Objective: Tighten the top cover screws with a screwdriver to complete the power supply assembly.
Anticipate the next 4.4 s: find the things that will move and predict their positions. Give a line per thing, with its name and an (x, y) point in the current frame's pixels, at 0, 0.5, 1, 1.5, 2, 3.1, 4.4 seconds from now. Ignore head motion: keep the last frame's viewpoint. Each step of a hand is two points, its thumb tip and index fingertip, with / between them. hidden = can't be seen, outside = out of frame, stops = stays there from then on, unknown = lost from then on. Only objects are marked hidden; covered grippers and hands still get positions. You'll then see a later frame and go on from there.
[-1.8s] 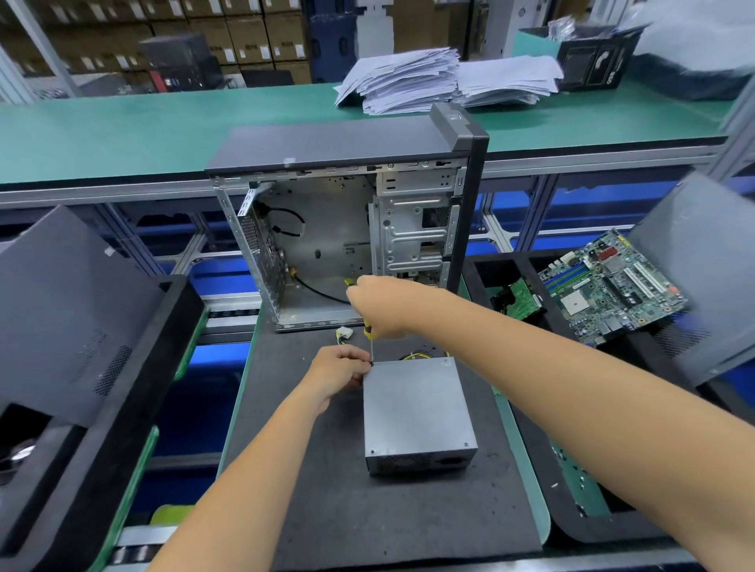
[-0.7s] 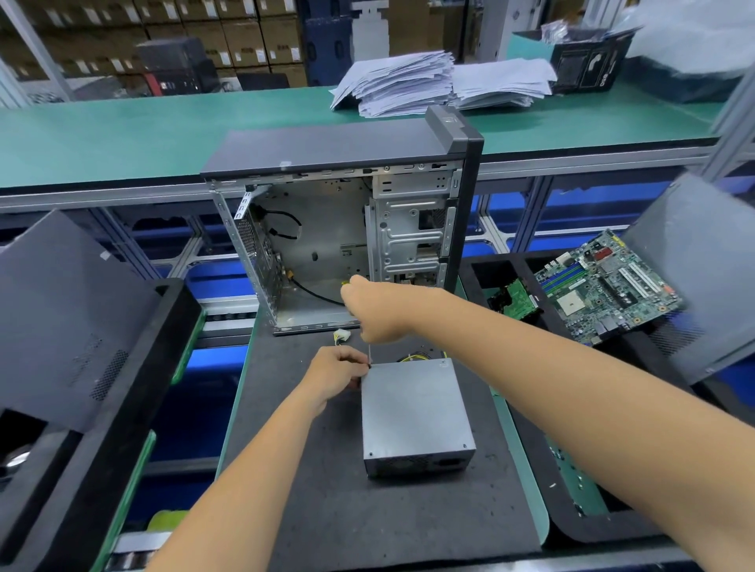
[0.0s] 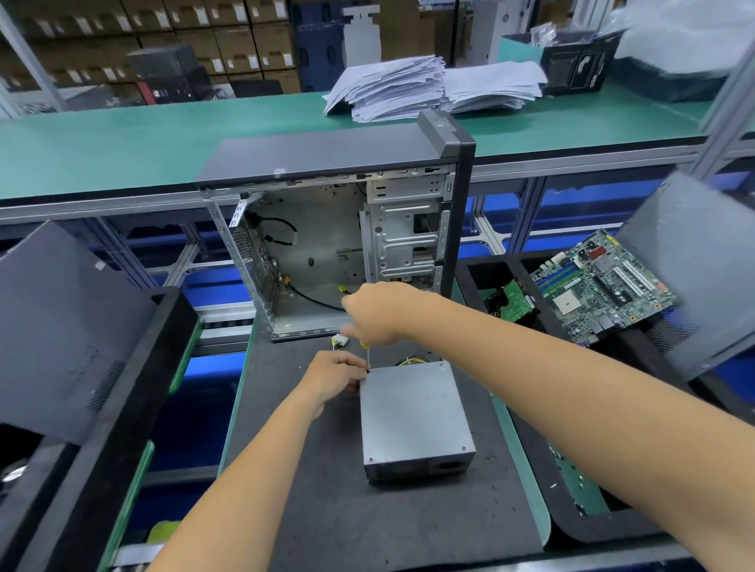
yellow and black screwdriver: (366, 344) (364, 339) (363, 344) (360, 352) (398, 295) (437, 291) (446, 295)
left hand: (360, 376)/(367, 373) (360, 374)/(366, 372) (365, 373)/(367, 373) (368, 369)/(365, 363) (403, 339)/(404, 341) (420, 339)/(421, 335) (444, 351)/(438, 353)
right hand: (350, 319)/(364, 317) (361, 326)/(363, 319) (343, 314)/(357, 312) (352, 331)/(352, 326) (376, 279)/(396, 279) (428, 285)/(444, 286) (432, 275)/(449, 281)

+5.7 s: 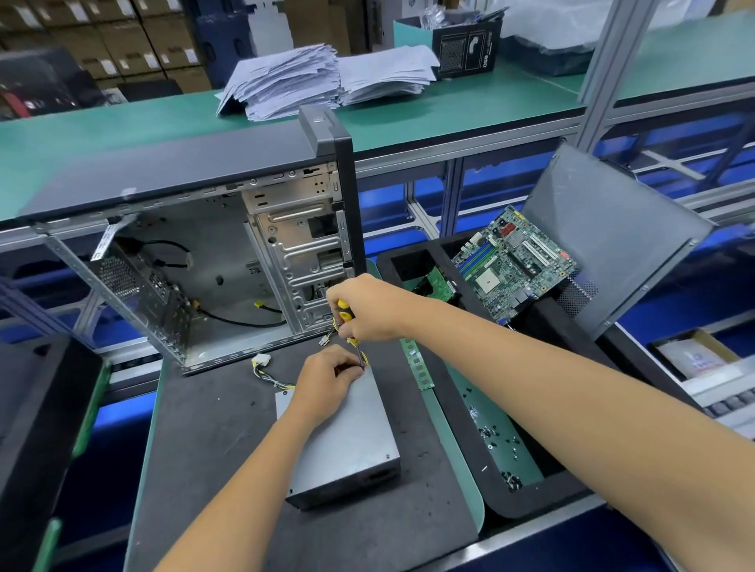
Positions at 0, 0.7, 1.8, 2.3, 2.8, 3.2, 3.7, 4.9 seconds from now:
yellow and black screwdriver: (350, 330) (371, 323) (395, 368) (385, 306) (353, 303) (358, 303) (360, 302) (355, 326)
left hand: (357, 369)/(363, 367) (359, 368)/(363, 367) (371, 354)/(378, 353) (380, 363)/(380, 356) (353, 350)/(350, 356) (356, 346)/(353, 359) (352, 358)/(354, 347) (358, 368)/(363, 355)
right hand: (339, 329)/(341, 319) (354, 308)/(365, 304) (387, 351)/(394, 353) (386, 273)/(386, 281) (341, 275)/(350, 278) (346, 274)/(354, 278) (348, 273)/(356, 277) (336, 311)/(349, 306)

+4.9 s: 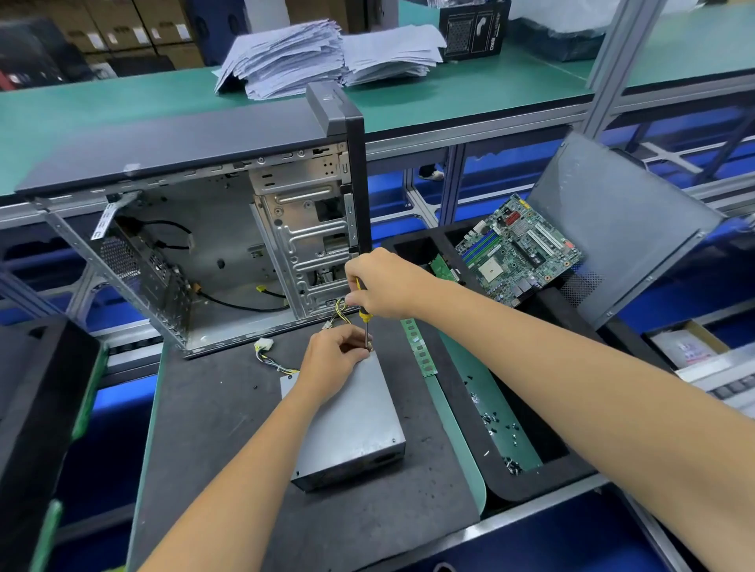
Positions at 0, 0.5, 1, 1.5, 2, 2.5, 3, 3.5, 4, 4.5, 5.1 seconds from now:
yellow and black screwdriver: (363, 310) (354, 316) (360, 319) (359, 325) (358, 328) (357, 328) (363, 327) (359, 329) (359, 330) (363, 326) (362, 322)
left hand: (364, 353)/(370, 340) (365, 356)/(367, 348) (365, 353)/(367, 353) stops
right hand: (345, 295)/(358, 291) (334, 305)/(343, 297) (338, 306)/(351, 299) (357, 301)/(357, 298) (357, 304)/(358, 303) (349, 303)/(349, 299) (347, 293)/(353, 294) (346, 299)/(352, 296) (352, 292)/(355, 298) (339, 290)/(355, 289) (367, 304)/(364, 303)

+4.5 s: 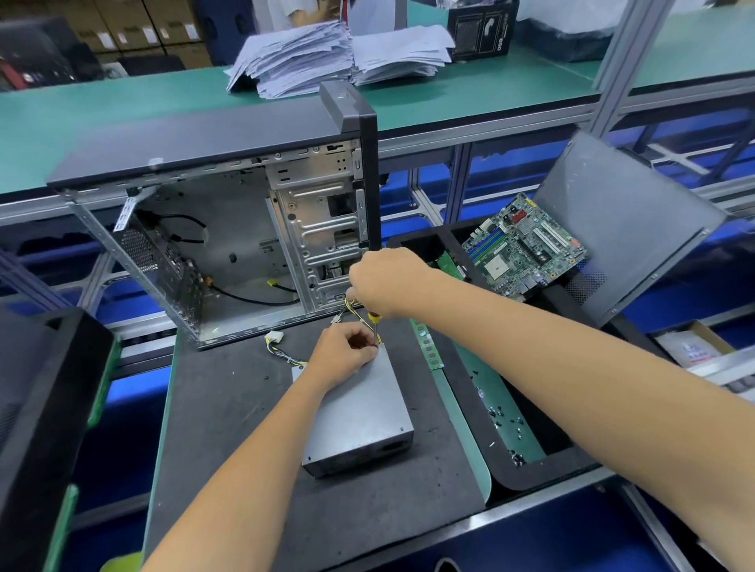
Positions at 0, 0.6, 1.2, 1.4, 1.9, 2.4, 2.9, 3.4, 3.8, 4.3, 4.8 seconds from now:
yellow and black screwdriver: (374, 316) (372, 312) (372, 315) (370, 315) (372, 318) (374, 316) (375, 325) (372, 324) (361, 284) (369, 289) (364, 283)
left hand: (371, 350)/(375, 349) (372, 350)/(374, 349) (363, 349)/(374, 348) (356, 348)/(369, 345) (368, 350)/(374, 349) (372, 351)/(374, 349) (370, 350)/(373, 348) (369, 351)/(374, 349) (333, 329)/(339, 330) (364, 337)/(358, 330) (349, 316)/(347, 321)
right hand: (351, 281)/(367, 281) (378, 295)/(375, 295) (362, 292)/(369, 290) (368, 292)/(368, 292) (349, 288)/(371, 285) (353, 290)/(377, 287) (365, 298)/(370, 291) (368, 304)/(371, 299) (345, 271)/(361, 272) (349, 283)/(367, 282) (344, 276)/(365, 273)

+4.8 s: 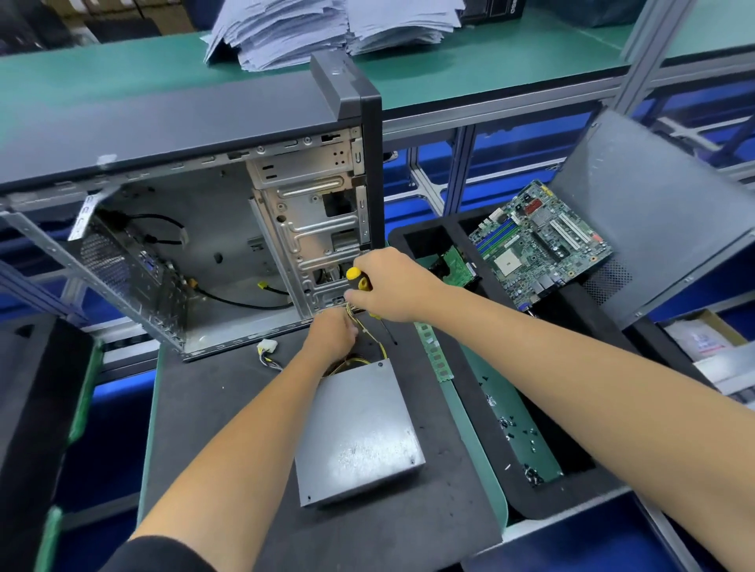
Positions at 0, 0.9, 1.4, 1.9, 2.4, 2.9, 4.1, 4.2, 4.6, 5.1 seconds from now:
yellow and black screwdriver: (369, 298) (292, 407) (276, 461) (282, 492) (282, 490) (290, 481) (281, 485) stops
left hand: (351, 325)/(348, 331) (322, 441)/(320, 444) (302, 478)/(306, 490) (310, 494)/(313, 486) (301, 496)/(308, 499) (307, 496)/(313, 503) (305, 497)/(306, 500) (303, 499)/(305, 499) (300, 500)/(308, 498) (307, 499)/(306, 499)
right hand: (346, 289)/(370, 287) (264, 381)/(273, 368) (252, 451)/(257, 436) (266, 482)/(269, 472) (267, 477)/(272, 470) (274, 468)/(277, 461) (264, 473)/(267, 466) stops

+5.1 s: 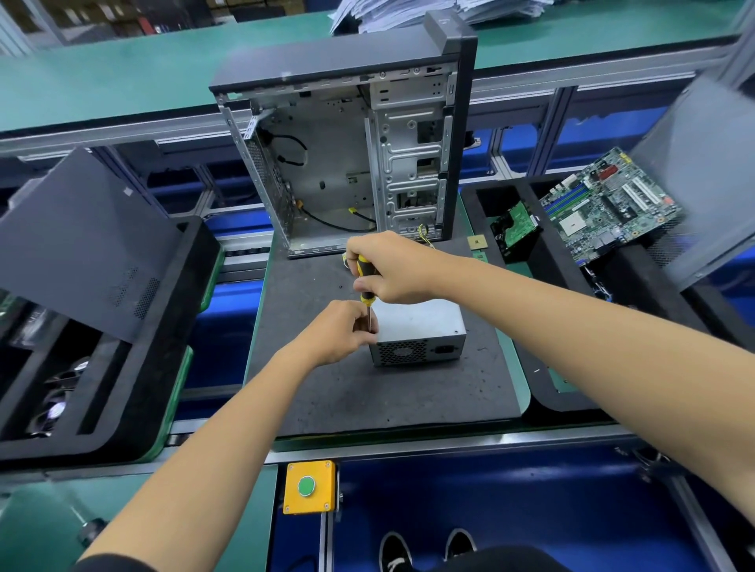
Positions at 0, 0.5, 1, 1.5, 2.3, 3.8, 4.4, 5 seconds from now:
yellow and black screwdriver: (367, 290) (364, 293) (368, 293) (369, 293) (371, 295) (368, 282) (375, 269) (379, 262)
left hand: (373, 336)/(373, 333) (371, 334)/(371, 335) (368, 335)/(370, 337) (370, 340)/(373, 337) (376, 340)/(375, 339) (370, 330)/(360, 327) (367, 328)/(369, 323) (371, 316)/(372, 311)
right hand: (356, 280)/(360, 274) (354, 284)/(358, 277) (357, 284)/(360, 278) (360, 284)/(362, 278) (362, 287)/(365, 280) (360, 271)/(364, 266) (369, 254)/(373, 249) (373, 247)/(378, 242)

